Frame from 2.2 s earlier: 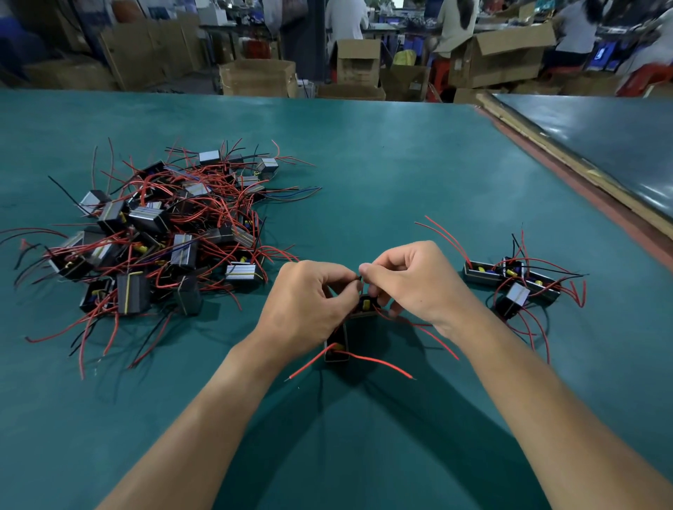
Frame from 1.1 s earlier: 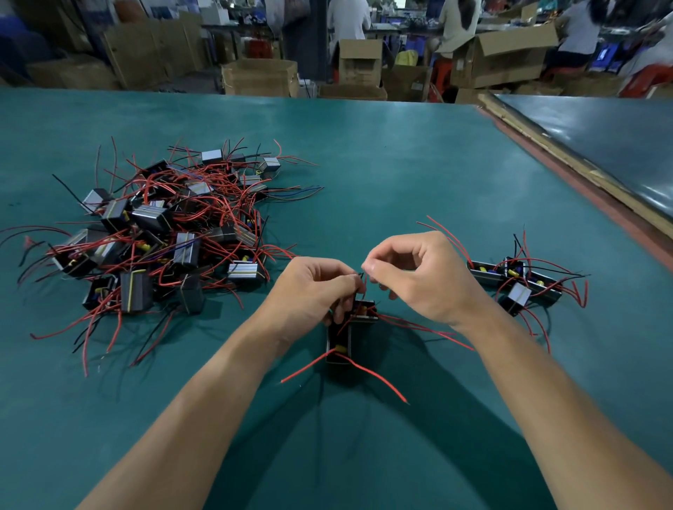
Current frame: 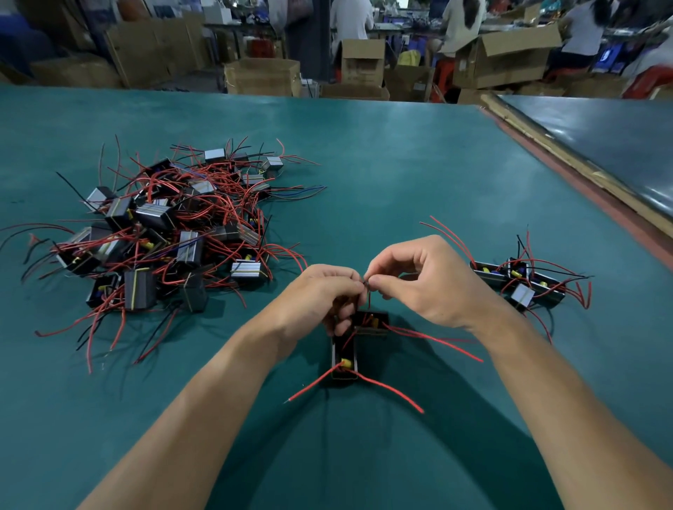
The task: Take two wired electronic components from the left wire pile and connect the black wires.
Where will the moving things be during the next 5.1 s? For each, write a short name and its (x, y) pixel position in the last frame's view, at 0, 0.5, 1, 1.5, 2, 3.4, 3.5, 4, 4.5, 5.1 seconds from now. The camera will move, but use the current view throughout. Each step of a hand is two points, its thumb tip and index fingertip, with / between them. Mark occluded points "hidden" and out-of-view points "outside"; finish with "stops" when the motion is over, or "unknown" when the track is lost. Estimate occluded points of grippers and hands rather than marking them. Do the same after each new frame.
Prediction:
black component with red and black wires: (371, 323) (369, 325) (371, 325) (371, 319) (360, 317) (357, 321) stops
left hand: (359, 288)/(363, 305) (368, 285)/(377, 298) (370, 285)/(380, 296) (359, 274)/(367, 290) (344, 264)/(351, 282) (353, 276)/(362, 280) (357, 281)/(362, 286) (358, 286)/(368, 293) (362, 294)/(372, 295) (363, 293)/(368, 295)
right hand: (370, 281)/(369, 286) (371, 279)/(378, 297) (375, 283)/(379, 291) (375, 261)/(373, 279) (369, 287)/(367, 284) (356, 284)/(363, 295) (358, 283)/(366, 293) (361, 290)/(371, 286) (360, 287)/(371, 294) (363, 278)/(376, 301)

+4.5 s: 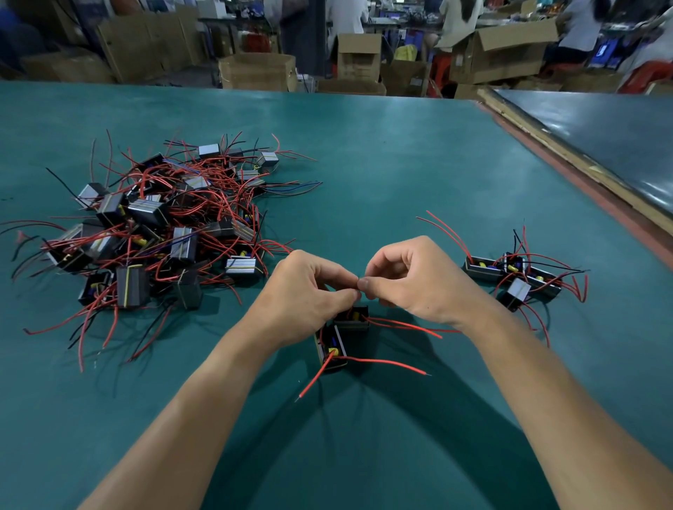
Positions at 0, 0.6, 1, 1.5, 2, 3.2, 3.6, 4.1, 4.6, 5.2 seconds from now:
right hand: (356, 282)/(367, 289) (359, 273)/(372, 297) (364, 280)/(363, 275) (363, 281)/(363, 289) (363, 278)/(371, 293) (363, 283)/(361, 284) (369, 290)/(355, 285) (371, 285)/(363, 287) (368, 287)/(368, 282) (360, 282)/(356, 277)

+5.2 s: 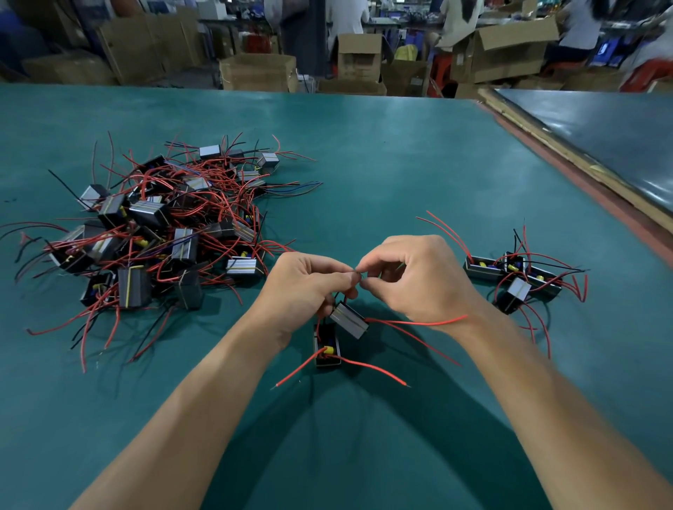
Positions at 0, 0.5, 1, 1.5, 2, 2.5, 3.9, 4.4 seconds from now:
left hand: (354, 277)/(360, 282) (363, 280)/(370, 283) (355, 275)/(361, 276) (353, 273)/(360, 277) (350, 276)/(357, 283) (362, 280)/(369, 285) (368, 279)/(367, 285) (347, 262)/(353, 274)
right hand: (360, 281)/(356, 277) (369, 279)/(369, 290) (361, 273)/(360, 278) (363, 271)/(368, 281) (357, 280)/(361, 279) (366, 276)/(375, 286) (372, 262)/(370, 283) (351, 318)/(341, 302)

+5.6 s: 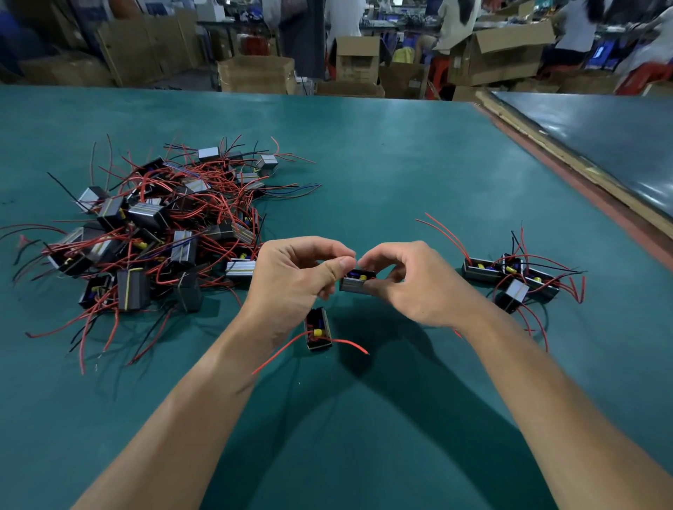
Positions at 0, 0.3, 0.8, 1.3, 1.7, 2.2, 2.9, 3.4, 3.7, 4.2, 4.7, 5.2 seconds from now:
black component with red and black wires: (318, 329) (319, 329) (318, 330) (318, 330) (316, 331) (322, 324) (548, 224) (541, 231) stops
black component with red and black wires: (359, 282) (360, 284) (358, 286) (357, 285) (348, 297) (362, 272) (448, 253) (505, 240) stops
silver-sided component with looped red wires: (241, 270) (241, 270) (241, 270) (241, 270) (241, 270) (241, 270) (241, 270) (246, 260) (249, 254) (266, 265) (381, 270) (407, 251)
left hand: (353, 261)/(352, 260) (355, 262)/(349, 250) (346, 261)/(346, 257) (345, 255)/(349, 263) (340, 254)/(342, 260) (312, 234)/(316, 245) (282, 234)/(270, 234) (274, 250)/(281, 256) (266, 263)/(249, 236) (279, 265)/(268, 261) (373, 271)/(358, 238) (312, 275)/(300, 255)
right hand: (357, 283)/(357, 272) (355, 286)/(358, 274) (357, 288)/(356, 276) (353, 287)/(356, 275) (353, 296)/(351, 288) (366, 266)/(363, 266) (471, 220)/(466, 211) (410, 252)/(404, 260) (406, 252)/(401, 260) (388, 262)/(386, 271) (344, 285)/(349, 275) (379, 258)/(382, 245)

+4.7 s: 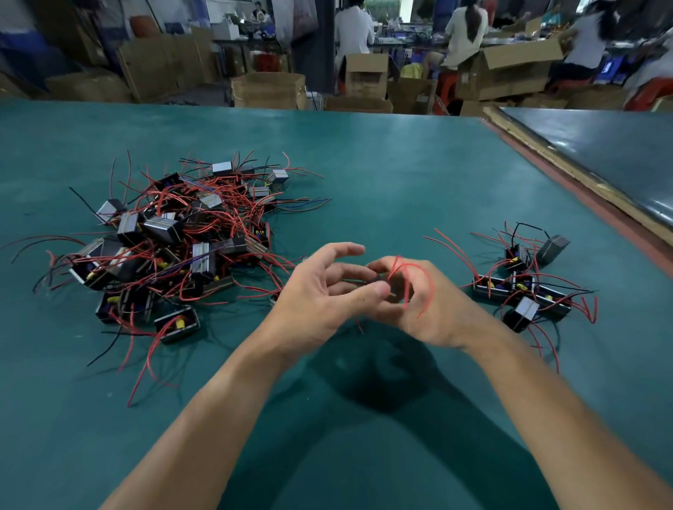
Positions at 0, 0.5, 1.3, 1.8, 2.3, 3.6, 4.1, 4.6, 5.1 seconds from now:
silver-sided component with looped red wires: (391, 288) (417, 268) (405, 284) (433, 263) (433, 263) (409, 323) (395, 361) (393, 357) (392, 388)
black wired component with yellow insert: hidden hidden (347, 288) (382, 350) (381, 347) (375, 314) (372, 303) (374, 305) (364, 293)
left hand: (383, 289)/(368, 254) (321, 290)/(310, 270) (341, 274)/(336, 251) (387, 310)/(387, 307) (348, 332)/(375, 311) (356, 316)/(361, 309) (346, 289)/(356, 298) (357, 314)/(363, 314) (367, 311)/(360, 307)
right hand: (354, 301)/(359, 291) (388, 274)/(392, 261) (389, 265)/(383, 272) (430, 245)/(419, 247) (420, 263)/(418, 250) (406, 282)/(406, 279) (375, 301)/(377, 311) (389, 299)/(388, 302) (379, 326)/(379, 323)

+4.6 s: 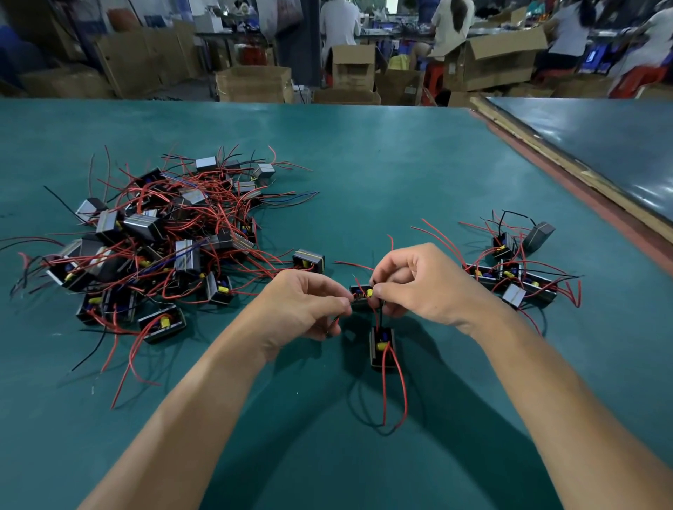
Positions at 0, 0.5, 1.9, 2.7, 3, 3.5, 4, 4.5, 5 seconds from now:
silver-sided component with looped red wires: (382, 348) (381, 378) (377, 361) (373, 364) (375, 362) (374, 362) (377, 364) (374, 356) (368, 370)
black wired component with yellow insert: (362, 297) (351, 285) (355, 286) (357, 290) (359, 296) (366, 304) (369, 307) (362, 308) (361, 312)
left hand: (345, 306)/(351, 306) (355, 303)/(348, 299) (357, 303)/(359, 298) (352, 285)/(363, 286) (352, 282)/(361, 291) (355, 287)/(357, 304) (357, 291)/(360, 306) (349, 283)/(357, 292) (360, 290)/(363, 304)
right hand: (377, 290)/(377, 293) (368, 317)/(367, 314) (367, 306)/(361, 300) (362, 301)/(360, 302) (359, 294)/(362, 299) (362, 294)/(367, 301) (368, 293)/(368, 300) (362, 292)/(367, 300) (361, 297)/(364, 304)

